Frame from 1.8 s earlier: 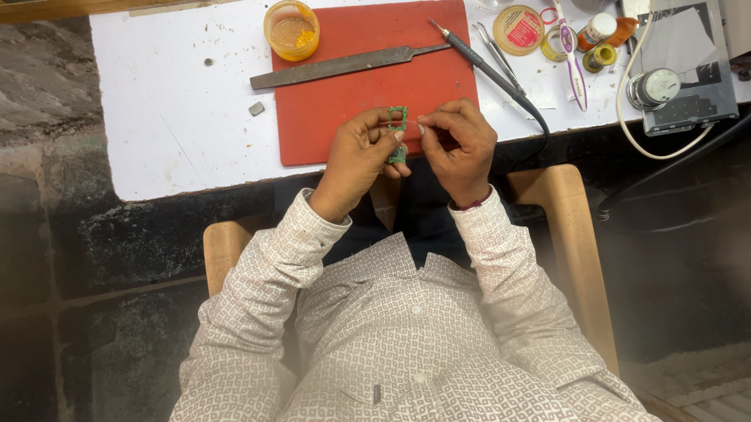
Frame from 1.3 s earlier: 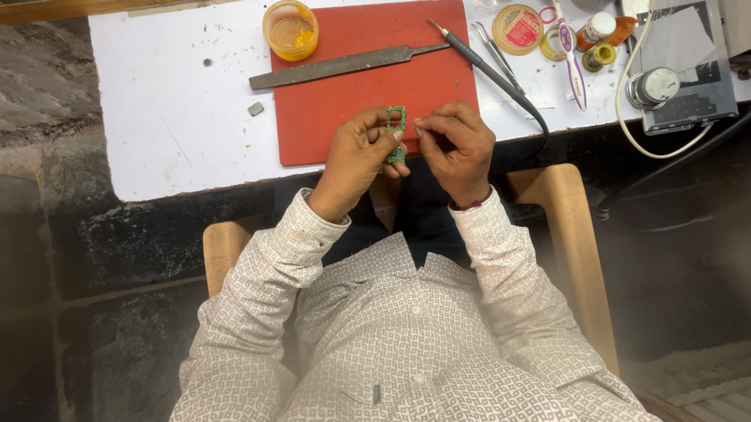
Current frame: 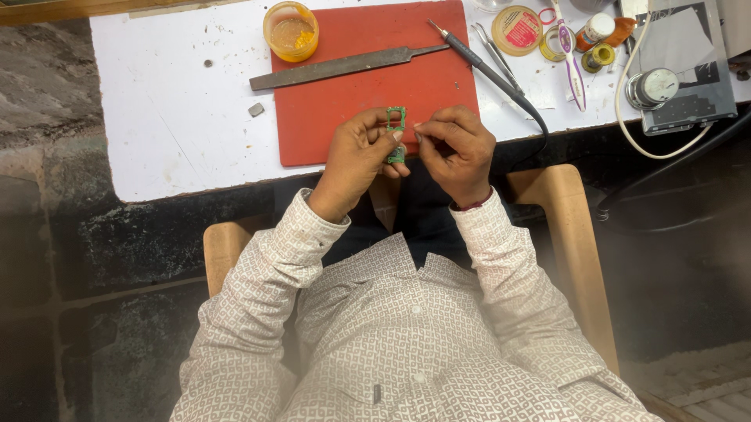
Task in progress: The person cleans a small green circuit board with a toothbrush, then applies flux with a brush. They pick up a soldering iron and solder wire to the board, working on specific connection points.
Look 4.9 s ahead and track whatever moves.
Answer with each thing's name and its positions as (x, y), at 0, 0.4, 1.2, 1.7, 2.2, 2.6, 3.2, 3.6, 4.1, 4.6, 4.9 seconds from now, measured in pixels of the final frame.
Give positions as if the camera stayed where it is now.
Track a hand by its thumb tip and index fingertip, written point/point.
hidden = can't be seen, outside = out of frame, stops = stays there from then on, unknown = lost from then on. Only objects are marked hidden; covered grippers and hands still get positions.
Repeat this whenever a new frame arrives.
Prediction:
small green circuit board: (395, 134) (396, 134) (395, 133) (396, 134) (395, 134) (396, 133) (395, 133) (387, 122) (375, 115) stops
small silver scalpel blade: (414, 130) (415, 124) (414, 132) (415, 125) (415, 128) (414, 126) (415, 131) (424, 117) (422, 112) stops
left hand: (399, 131)/(402, 116) (398, 132)/(404, 116) (397, 130)/(402, 115) (398, 131)/(402, 115) (398, 131)/(403, 114) (398, 132)/(403, 115) (398, 131)/(402, 113) (388, 129)/(391, 103) (375, 118)/(375, 95) (376, 122)/(383, 100) (374, 122)/(382, 98)
right hand: (422, 129)/(422, 126) (422, 124)/(423, 120) (424, 130)/(422, 127) (422, 124)/(423, 120) (424, 128)/(424, 123) (424, 126)/(422, 122) (424, 129)/(423, 126) (430, 117)/(431, 113) (429, 116)/(429, 109) (424, 110)/(426, 104) (429, 110)/(435, 97)

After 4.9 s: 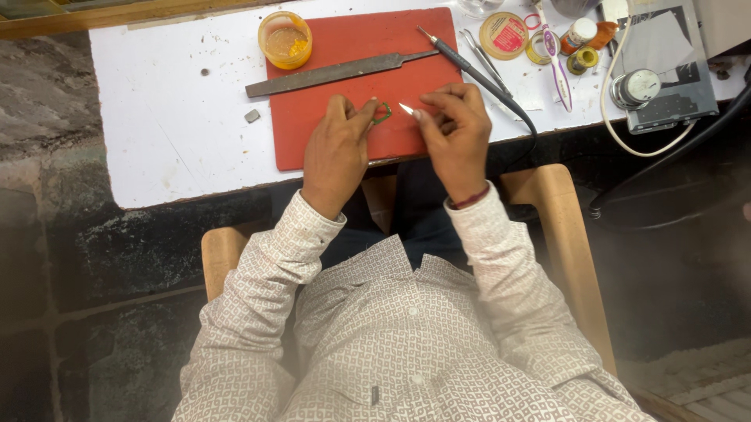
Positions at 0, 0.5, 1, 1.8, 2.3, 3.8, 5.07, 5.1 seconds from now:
white and purple toothbrush: (553, 52) (551, 49) (484, 141) (403, 163) (394, 151) (405, 163) (395, 152) (394, 149)
left hand: (368, 125)/(375, 101) (362, 122)/(365, 96) (370, 127)/(370, 117) (368, 130)/(364, 127) stops
right hand: (420, 113)/(426, 100) (544, 63)/(555, 49) (493, 166)/(498, 138) (421, 201)/(410, 168) (412, 187)/(402, 153) (424, 201)/(414, 167) (414, 189)/(405, 155) (413, 187)/(403, 153)

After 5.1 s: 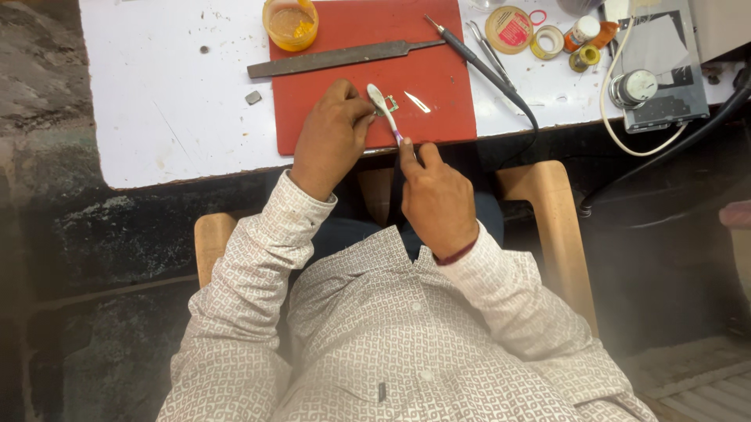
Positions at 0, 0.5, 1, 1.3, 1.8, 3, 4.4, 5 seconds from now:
white and purple toothbrush: (399, 138) (411, 146) (414, 166) (399, 143) (397, 137) (399, 142) (413, 169) (415, 171)
right hand: (415, 178)/(407, 143) (426, 186)/(418, 151) (427, 203)/(420, 167) (415, 187)/(408, 152) (412, 176)/(406, 142) (411, 182)/(406, 147) (426, 206)/(418, 172) (429, 208)/(420, 174)

